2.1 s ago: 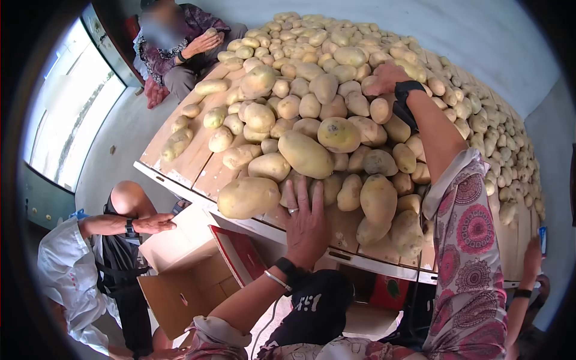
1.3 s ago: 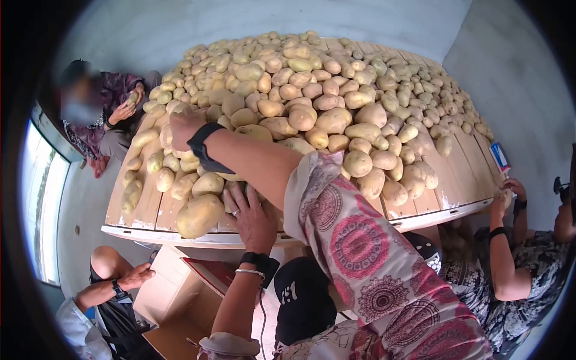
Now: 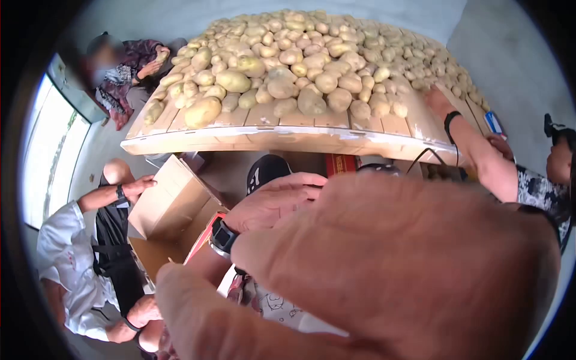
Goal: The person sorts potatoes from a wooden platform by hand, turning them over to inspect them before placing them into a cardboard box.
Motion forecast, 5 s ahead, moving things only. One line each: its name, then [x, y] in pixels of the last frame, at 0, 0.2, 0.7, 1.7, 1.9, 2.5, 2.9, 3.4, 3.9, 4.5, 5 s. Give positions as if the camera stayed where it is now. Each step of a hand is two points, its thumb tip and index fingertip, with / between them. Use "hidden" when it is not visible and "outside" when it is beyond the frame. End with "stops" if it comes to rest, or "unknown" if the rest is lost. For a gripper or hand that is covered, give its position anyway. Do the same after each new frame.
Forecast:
cardboard box with red FRESH flap: [324, 167] [324, 167] [324, 167] [311, 192] [307, 189] [304, 195] [311, 194] [309, 194] [313, 197] stops
left hand: [309, 195]/[320, 177] [309, 205]/[316, 191] [298, 210]/[304, 200] [300, 190]/[287, 174] [288, 183]/[273, 169] [270, 190]/[268, 190] [285, 201]/[283, 200] [282, 215]/[279, 216] [310, 175]/[304, 165] [289, 143]/[289, 129] [273, 128]/[281, 119]
right hand: [313, 304]/[280, 284] [331, 354]/[306, 348] [408, 303]/[409, 285] [442, 98]/[437, 94] [425, 86]/[418, 81] [440, 100]/[441, 99] [456, 97]/[434, 74] [558, 125]/[505, 85] [385, 130]/[362, 137] [358, 146]/[347, 151] [349, 153]/[346, 149]

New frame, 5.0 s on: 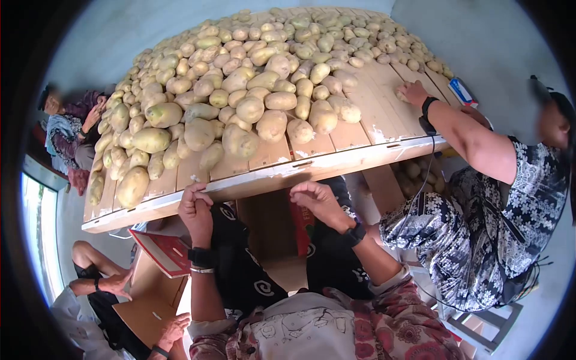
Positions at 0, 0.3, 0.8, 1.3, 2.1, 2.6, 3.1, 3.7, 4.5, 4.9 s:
small oval tan potato: [301, 131] [298, 129] [295, 166] [281, 195] [252, 214] [247, 218] [266, 234] hidden hidden hidden
large oval potato: [199, 133] [199, 133] [199, 133] [199, 133] [199, 133] [199, 133] [199, 133] [199, 133] [196, 136] [221, 138]
left hand: [200, 197]/[204, 185] [189, 202]/[191, 191] [195, 208]/[198, 197] [236, 212]/[259, 205] [237, 221]/[246, 207] [222, 220]/[237, 212] [220, 229]/[229, 210] [194, 248]/[206, 227] [183, 230]/[203, 218] [185, 214]/[206, 194]
right hand: [296, 197]/[292, 192] [293, 146]/[291, 123] [304, 146]/[281, 152] [288, 184]/[271, 184] [267, 206]/[260, 202] [265, 216]/[255, 204] [259, 228]/[260, 222] [262, 227]/[261, 222] [193, 160]/[184, 130] [220, 130]/[216, 128]

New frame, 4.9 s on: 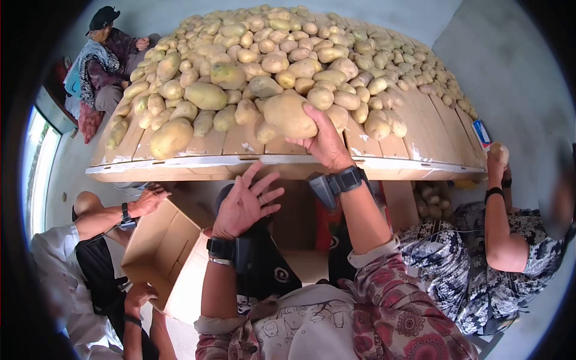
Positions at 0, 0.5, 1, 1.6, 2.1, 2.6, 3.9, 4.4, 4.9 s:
large oval potato: [290, 115] [300, 179] [303, 176] [303, 176] [300, 180] [305, 177] [311, 192] [307, 223] hidden
left hand: [237, 175]/[260, 163] [282, 187]/[289, 171] [284, 183]/[289, 167] [289, 172]/[304, 168] [274, 166]/[299, 162] [280, 171]/[304, 170] [254, 176]/[254, 159] [267, 164]/[268, 160] [254, 170]/[262, 172]
right hand: [306, 105]/[293, 103] [332, 157]/[312, 172] [334, 155]/[314, 170] [331, 161]/[314, 162] [321, 183]/[314, 165] [322, 181]/[318, 161] [314, 195]/[307, 178] [311, 204]/[309, 194] [357, 155]/[356, 159]

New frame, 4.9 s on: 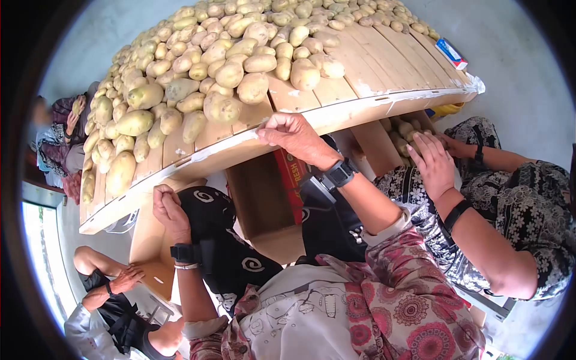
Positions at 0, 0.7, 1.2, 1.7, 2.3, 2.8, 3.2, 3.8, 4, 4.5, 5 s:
plump tan potato: [305, 75] [301, 72] [309, 95] [249, 153] [212, 185] [214, 185] [215, 186] [222, 189] [223, 187] [251, 198] hidden
left hand: [167, 192]/[174, 192] [166, 190]/[172, 190] [166, 198]/[171, 195] [194, 188]/[199, 181] [201, 203]/[189, 178] [208, 209]/[191, 178] [217, 210]/[195, 180] [218, 207]/[202, 178] [214, 207]/[202, 178] [187, 201]/[187, 192] [181, 191]/[187, 189]
right hand: [261, 134]/[263, 138] [291, 89]/[300, 68] [326, 85]/[300, 84] [265, 137]/[228, 149] [207, 212]/[212, 153] [222, 170]/[214, 145] [242, 128]/[209, 130] [218, 174]/[212, 177] [218, 184]/[211, 175] [246, 212]/[244, 188] [252, 213]/[250, 210]

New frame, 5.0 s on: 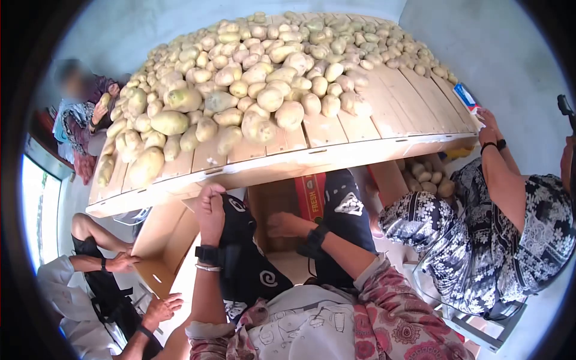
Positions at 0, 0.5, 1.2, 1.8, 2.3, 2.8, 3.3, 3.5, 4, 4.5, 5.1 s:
rough oblong potato: [356, 104] [356, 104] [356, 104] [357, 97] [278, 168] [247, 188] [250, 187] [254, 192] [251, 192] [248, 181] [267, 206]
left hand: [215, 194]/[222, 193] [221, 195]/[227, 193] [228, 189]/[235, 188] [223, 191]/[230, 189] [235, 187]/[236, 176] [233, 194]/[229, 178] [230, 191]/[235, 181] [231, 191]/[236, 190] [229, 190]/[234, 187] [231, 194]/[224, 171] [248, 203]/[243, 189]
right hand: [272, 230]/[270, 227] [264, 250]/[265, 246] [290, 195]/[291, 195] [357, 108]/[363, 87] [292, 142]/[269, 157] [257, 178]/[248, 170] [263, 173]/[254, 181] [268, 170]/[258, 186] [266, 170]/[256, 193] [259, 196]/[256, 160] [260, 211]/[258, 199]

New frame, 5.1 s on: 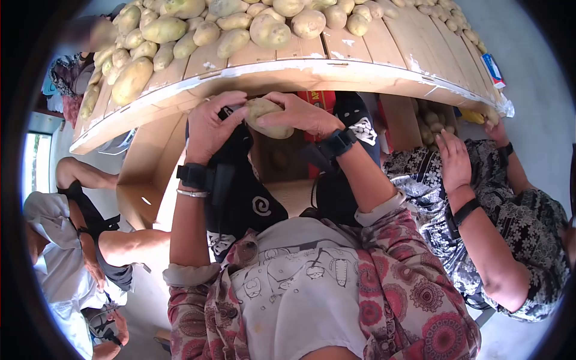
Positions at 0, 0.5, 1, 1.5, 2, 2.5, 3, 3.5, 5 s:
round tan potato: [309, 23] [309, 23] [309, 23] [309, 23] [309, 23] [309, 23] [309, 23] [309, 23] [334, 37]
open cardboard box with red and white side: [151, 175] [151, 175] [145, 179] [151, 176] [156, 172] [146, 166] [143, 167] [144, 174] [144, 174]
left hand: [245, 111]/[242, 95] [189, 104]/[190, 96] [176, 185]/[173, 176] [183, 175]/[176, 175] [189, 153]/[186, 152] [178, 138]/[180, 124] [178, 170]/[180, 158] [209, 108]/[213, 100] [223, 102]/[228, 92]
right hand: [260, 121]/[258, 110] [279, 114]/[284, 114] [280, 114]/[279, 112] [280, 108]/[279, 109] [284, 111]/[282, 110] [289, 116]/[285, 113] [294, 116]/[290, 113] [349, 41]/[348, 41] [331, 50]/[353, 25]

